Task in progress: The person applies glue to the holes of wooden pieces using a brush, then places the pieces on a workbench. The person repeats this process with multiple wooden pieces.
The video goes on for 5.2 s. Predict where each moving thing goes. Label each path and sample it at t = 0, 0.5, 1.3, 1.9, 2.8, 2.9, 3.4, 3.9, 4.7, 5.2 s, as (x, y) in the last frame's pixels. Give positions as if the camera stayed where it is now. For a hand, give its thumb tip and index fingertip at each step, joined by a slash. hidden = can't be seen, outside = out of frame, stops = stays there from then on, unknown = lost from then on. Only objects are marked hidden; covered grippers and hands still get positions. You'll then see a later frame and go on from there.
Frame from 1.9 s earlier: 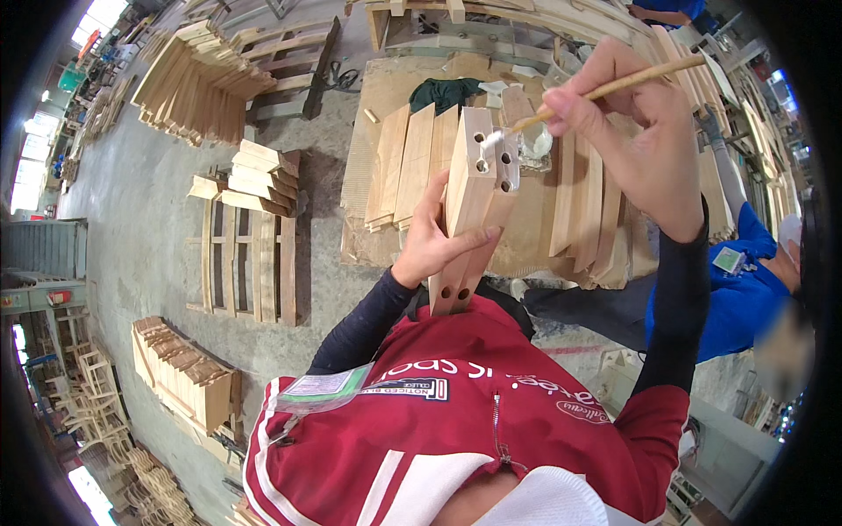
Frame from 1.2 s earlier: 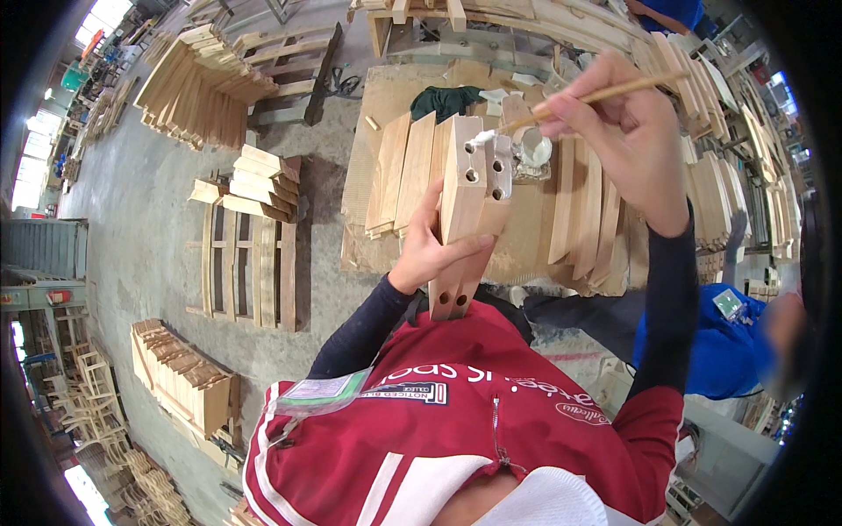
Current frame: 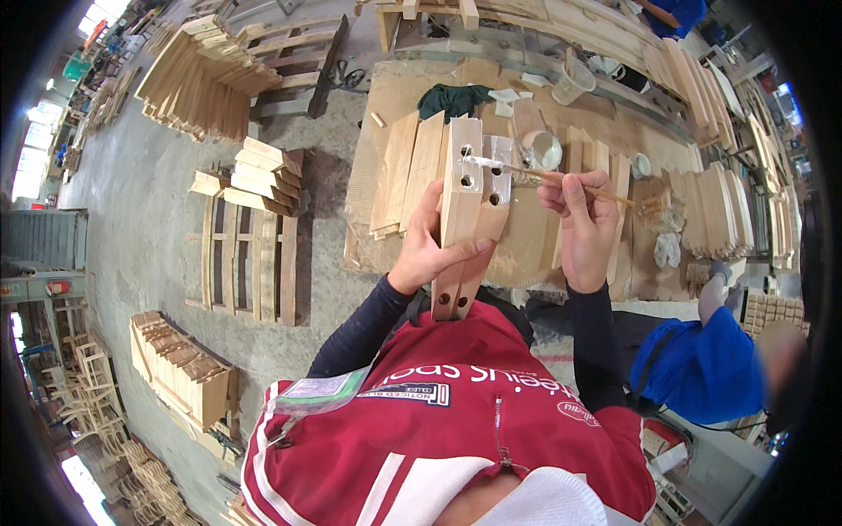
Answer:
thin wooden glue brush: (550, 178) (563, 188) (522, 196) (551, 140) (580, 79) (575, 115) (519, 217) (572, 237) (585, 273) (580, 246)
pair of drilled wooden pieces: (467, 220) (437, 204) (487, 132) outside hidden hidden hidden outside stops
pair of drilled wooden pieces: (578, 155) (578, 155) (578, 155) (578, 155) (578, 155) (578, 155) (578, 155) (578, 155) (578, 155) (600, 168)
left hand: (485, 246)/(465, 181) (449, 201)/(440, 162) (497, 160)/(499, 151) outside (460, 37)/(455, 16) (434, 95)/(428, 77) (441, 288)/(447, 270) (521, 285)/(531, 275) (540, 273)/(555, 222) (533, 248)/(533, 207)
right hand: (573, 177)/(571, 181) (597, 194)/(561, 182) (492, 180)/(517, 152) outside (561, 61)/(558, 53) (555, 96)/(553, 86) (490, 213)/(495, 189) (544, 233)/(554, 208) (565, 277)/(584, 260) (568, 243)/(590, 229)

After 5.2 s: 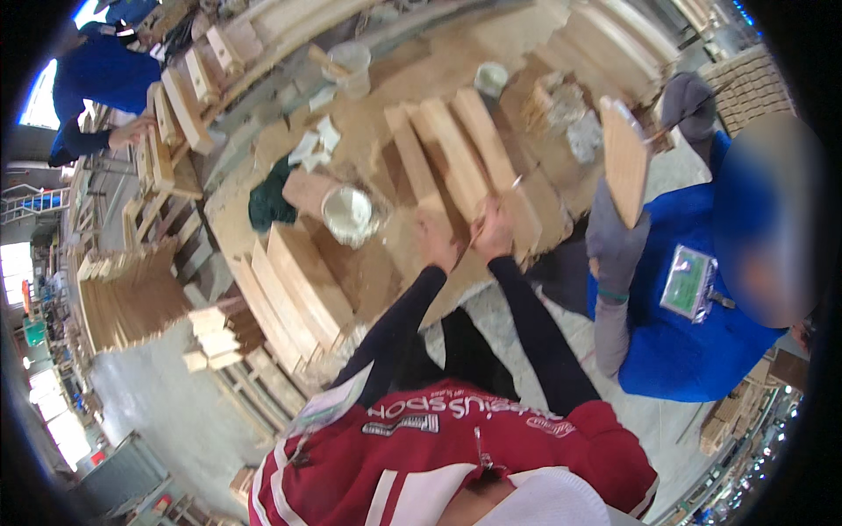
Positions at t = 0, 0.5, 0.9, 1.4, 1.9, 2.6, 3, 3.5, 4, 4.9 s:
thin wooden glue brush: (489, 217) (458, 208) (469, 233) (491, 271) (469, 269) (377, 324) (350, 337) (429, 295) (409, 209) (419, 189)
pair of drilled wooden pieces: (421, 171) (422, 168) (430, 177) (436, 235) (408, 318) (270, 387) (253, 431) (247, 450) (251, 447) (256, 436)
left hand: (453, 242)/(422, 210) (447, 257)/(432, 242) (452, 251)/(447, 242) (449, 288)/(452, 294) (348, 324)/(385, 342) (318, 375)/(298, 325) (310, 400)/(282, 354) (293, 425)/(266, 375) (304, 421)/(275, 375) (310, 412)/(284, 370)
right hand: (476, 223)/(488, 193) (430, 226)/(446, 200) (452, 237)/(460, 219) (476, 271)/(482, 250) (450, 277)/(437, 266) (358, 358)/(345, 314) (339, 366)/(317, 332) (399, 283)/(389, 271) (398, 205)/(400, 199) (412, 183)/(409, 181)

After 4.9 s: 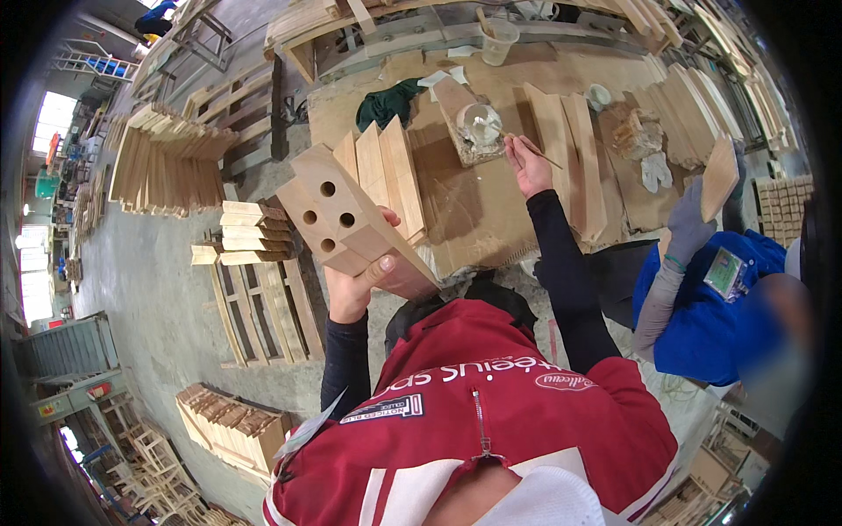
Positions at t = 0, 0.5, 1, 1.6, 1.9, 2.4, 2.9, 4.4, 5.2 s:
thin wooden glue brush: (524, 145) (519, 110) (471, 105) (488, 165) (495, 173) (487, 116) (512, 120) (444, 85) (543, 61)
pair of drilled wooden pieces: (355, 230) (381, 225) (403, 217) (404, 224) (406, 224) (413, 224) (404, 216) (400, 218) (390, 212)
left hand: (396, 260)/(380, 214) (409, 247)/(402, 209) (433, 247)/(411, 198) (431, 250)/(408, 196) (430, 246)/(408, 198) (440, 251)/(416, 197) (433, 239)/(404, 194) (436, 239)/(400, 193) (421, 234)/(390, 182)
right hand: (520, 136)/(517, 135) (539, 113)/(531, 112) (488, 93)/(482, 99) (503, 152)/(503, 153) (504, 160)/(506, 166) (502, 106)/(496, 113) (496, 113)/(505, 109) (393, 118)/(408, 119) (548, 54)/(540, 56)

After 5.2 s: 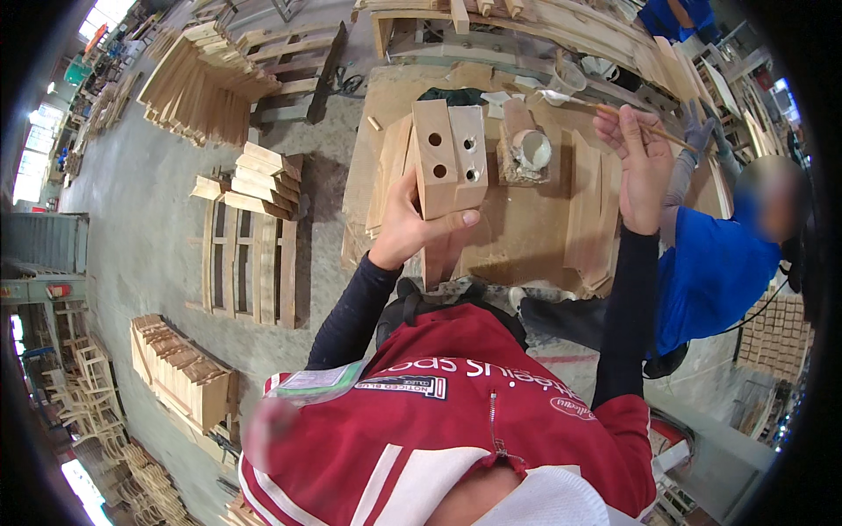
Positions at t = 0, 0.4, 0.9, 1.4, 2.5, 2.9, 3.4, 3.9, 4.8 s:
thin wooden glue brush: (618, 114) (569, 165) (560, 171) (576, 146) (533, 167) (532, 200) (529, 182) (524, 121) (447, 138)
pair of drilled wooden pieces: (449, 191) (469, 187) (467, 188) (466, 187) (466, 228) (459, 221) (456, 222) (447, 229) (343, 233)
left hand: (474, 219)/(455, 166) (463, 221)/(445, 166) (456, 226)/(440, 176) (464, 225)/(450, 179) (487, 250)/(469, 190) (484, 243)/(464, 186) (485, 245)/(463, 183) (482, 250)/(459, 185) (436, 216)/(400, 166)
right hand: (625, 111)/(617, 110) (564, 156)/(566, 164) (560, 165)/(558, 167) (587, 152)/(579, 150) (545, 166)/(548, 163) (550, 194)/(554, 199) (546, 173)/(550, 181) (548, 114)/(543, 125) (396, 165)/(410, 156)

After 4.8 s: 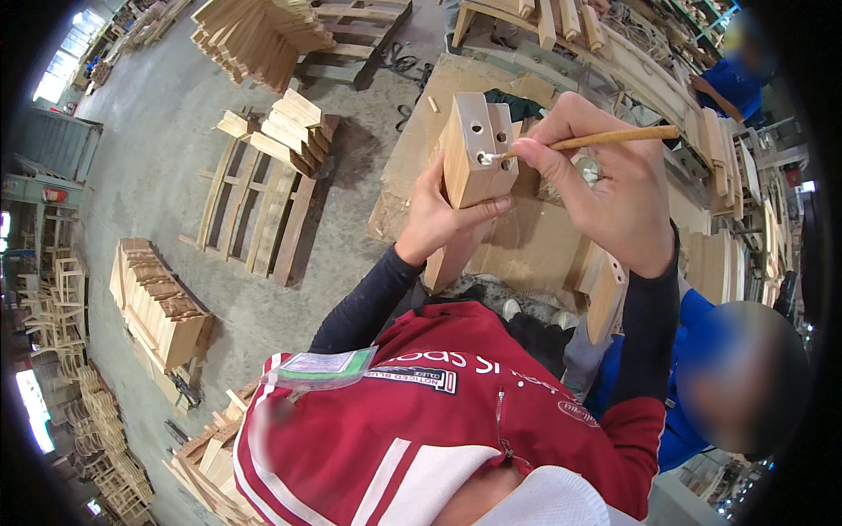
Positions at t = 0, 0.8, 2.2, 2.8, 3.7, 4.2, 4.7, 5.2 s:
thin wooden glue brush: (579, 142) (582, 103) (598, 153) (582, 167) (557, 189) (535, 200) (485, 181) (491, 192)
pair of drilled wooden pieces: (471, 191) (481, 186) (590, 51) (583, 26) (604, 35) (604, 35) hidden hidden
pair of drilled wooden pieces: (450, 159) (450, 159) (450, 159) (450, 159) (450, 159) (442, 148) (440, 140) (435, 153)
left hand: (506, 208)/(480, 150) (513, 205)/(488, 150) (586, 86)/(575, 75) (562, 17)/(549, 17) (439, 191)/(434, 147) (433, 155)/(411, 153) (425, 166)/(412, 163) (399, 179)/(398, 182)
right hand: (526, 147)/(538, 144) (527, 111)/(551, 103) (577, 126)/(583, 122) (593, 61)/(600, 77) (536, 176)/(552, 160) (509, 184)/(529, 165) (450, 179)/(467, 160) (449, 185)/(465, 164)

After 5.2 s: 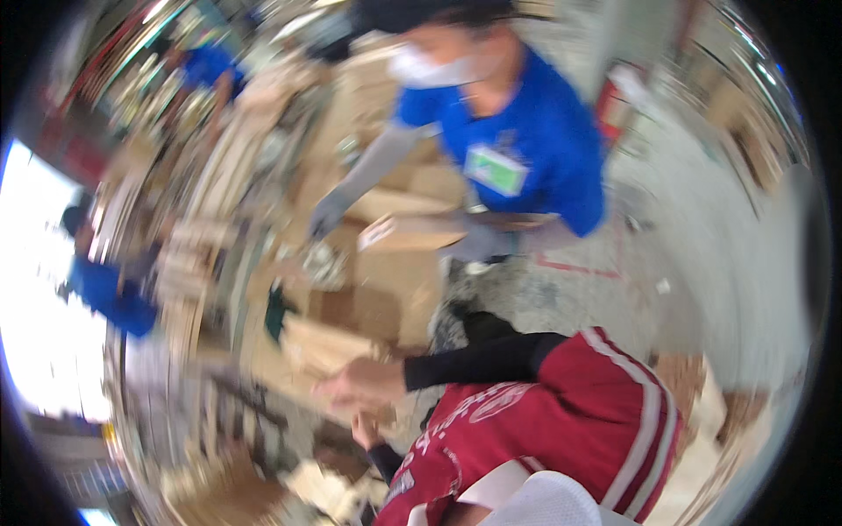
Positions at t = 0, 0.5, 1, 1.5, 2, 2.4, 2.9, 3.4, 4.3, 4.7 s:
thin wooden glue brush: (339, 372) (348, 362) (348, 331) (347, 319) (342, 235) (338, 233) (344, 233) (340, 230) (298, 286) (324, 295)
pair of drilled wooden pieces: (329, 381) (337, 403) (333, 364) (338, 350) (321, 367) (324, 375) (328, 380) (340, 378) (356, 367) (358, 367)
left hand: (357, 408)/(361, 407) (370, 409)/(366, 423) (348, 371)/(340, 373) (368, 352)/(334, 346) (354, 366)/(333, 353) (348, 376)/(339, 357) (353, 383)/(343, 366) (362, 374)/(350, 360) (384, 370)/(363, 356) (387, 370)/(365, 356)
right hand: (339, 409)/(321, 395) (339, 390)/(326, 364) (345, 366)/(322, 337) (345, 349)/(324, 328) (340, 230)/(331, 233) (333, 237)/(339, 239) (338, 236)/(339, 239) (338, 223)/(337, 228) (298, 270)/(296, 274) (322, 278)/(325, 276)

